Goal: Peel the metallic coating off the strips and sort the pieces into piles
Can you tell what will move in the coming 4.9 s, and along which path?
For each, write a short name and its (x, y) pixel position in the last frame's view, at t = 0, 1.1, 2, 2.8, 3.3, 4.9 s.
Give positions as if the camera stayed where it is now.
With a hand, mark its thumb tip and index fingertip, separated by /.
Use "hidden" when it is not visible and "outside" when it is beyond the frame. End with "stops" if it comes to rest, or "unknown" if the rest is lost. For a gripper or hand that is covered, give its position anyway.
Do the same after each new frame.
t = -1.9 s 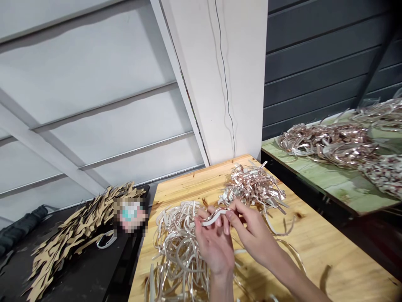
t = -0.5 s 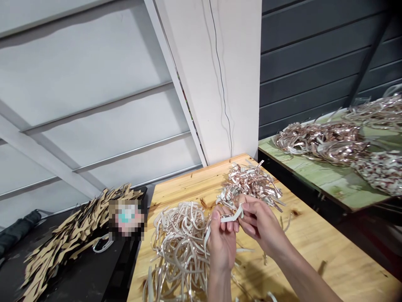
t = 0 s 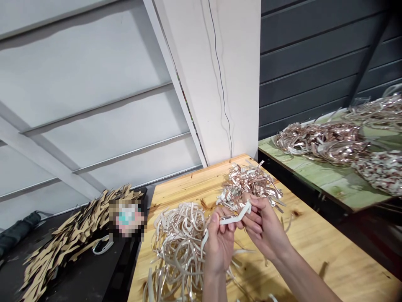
white and metallic strip: (232, 220) (223, 209) (220, 215) (224, 215) (225, 216) outside
left hand: (216, 212)/(226, 231) (208, 211)/(213, 222) (230, 214)/(231, 212) (217, 219)/(222, 222) unknown
right hand: (247, 198)/(257, 212) (252, 188)/(254, 200) (230, 210)/(235, 221) (237, 203)/(245, 219) (231, 209)/(242, 222) outside

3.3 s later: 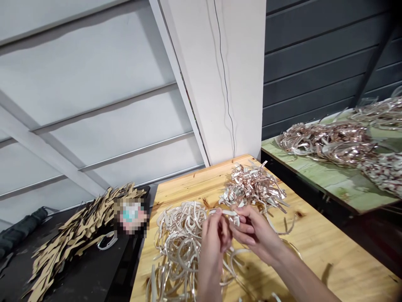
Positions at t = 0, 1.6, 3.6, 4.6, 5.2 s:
white and metallic strip: (229, 214) outside hidden hidden hidden
white and metallic strip: hidden hidden (201, 221) (205, 250) (218, 246)
right hand: (235, 207)/(245, 221) outside (327, 297)/outside (231, 228)/(228, 232) (233, 216)/(225, 219)

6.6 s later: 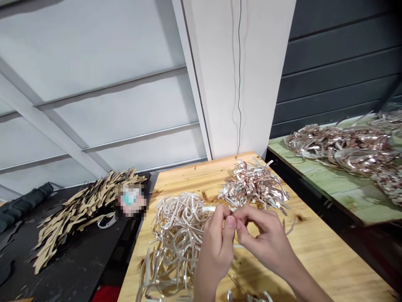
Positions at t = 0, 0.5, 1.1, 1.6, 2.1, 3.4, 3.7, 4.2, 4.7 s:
white and metallic strip: (212, 209) (234, 224) (227, 217) (220, 214) (229, 214) (244, 214) (247, 209) (228, 208) (220, 212)
left hand: (230, 216)/(235, 228) (224, 218)/(234, 226) (208, 213)/(223, 224) (225, 208)/(230, 222) (220, 205)/(229, 219) (244, 205)/(239, 212) (237, 202)/(240, 209) (200, 211)/(211, 207) (224, 204)/(229, 211)
right hand: (236, 223)/(236, 233) (239, 222)/(244, 234) (250, 195)/(244, 210) (228, 215)/(236, 231) (238, 202)/(241, 223) (263, 187)/(268, 204) (286, 189)/(289, 204) (261, 191)/(258, 190) (229, 211)/(237, 225)

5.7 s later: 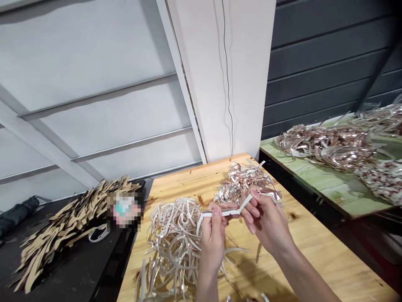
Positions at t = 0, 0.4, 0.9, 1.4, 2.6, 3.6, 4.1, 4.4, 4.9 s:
white and metallic strip: (231, 212) (232, 213) (221, 206) (218, 207) (195, 253) hidden hidden outside hidden
left hand: (218, 207)/(228, 217) (223, 211)/(233, 210) (212, 210)/(223, 213) (203, 216)/(215, 211) (173, 211)/(188, 219) (161, 219)/(155, 232) (142, 220)/(149, 212) (148, 219)/(153, 225) (163, 204)/(170, 213)
right hand: (246, 192)/(253, 208) (264, 186)/(273, 195) (258, 182)/(258, 190) (226, 203)/(230, 200) (195, 278)/(203, 267) unknown

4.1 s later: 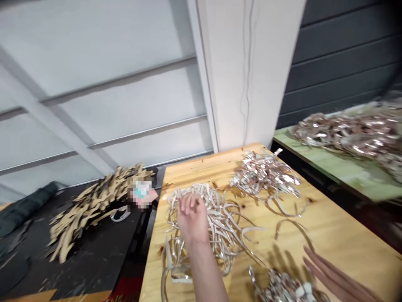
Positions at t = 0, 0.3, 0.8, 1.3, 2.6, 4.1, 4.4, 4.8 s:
curved rose-gold metallic strip: (295, 224) (295, 224) (295, 221) (270, 203) (234, 170) (235, 202) (241, 205) (251, 203)
left hand: (167, 197)/(172, 191) (168, 199)/(174, 204) (184, 184)/(192, 192) (273, 213)/(270, 209) (235, 181)/(235, 182) unknown

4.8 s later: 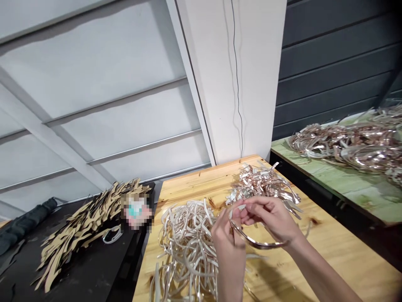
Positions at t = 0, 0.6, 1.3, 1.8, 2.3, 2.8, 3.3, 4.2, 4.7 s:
curved rose-gold metallic strip: (242, 234) (232, 233) (226, 238) (223, 238) (231, 244) (232, 241) (224, 240) (221, 221) (242, 221)
left hand: (235, 208)/(244, 202) (235, 205)/(237, 202) (228, 204)/(234, 201) (234, 207)/(242, 200) (237, 211)/(247, 201) (238, 210)/(249, 203) (236, 209)/(245, 205) (238, 217)/(245, 235) (231, 215)/(244, 231)
right hand: (243, 203)/(240, 207) (242, 203)/(241, 208) (241, 204)/(237, 207) (244, 202)/(243, 201) (246, 205)/(245, 211) (247, 209)/(249, 215) (245, 207)/(242, 213) (247, 227)/(249, 234) (254, 223)/(257, 229)

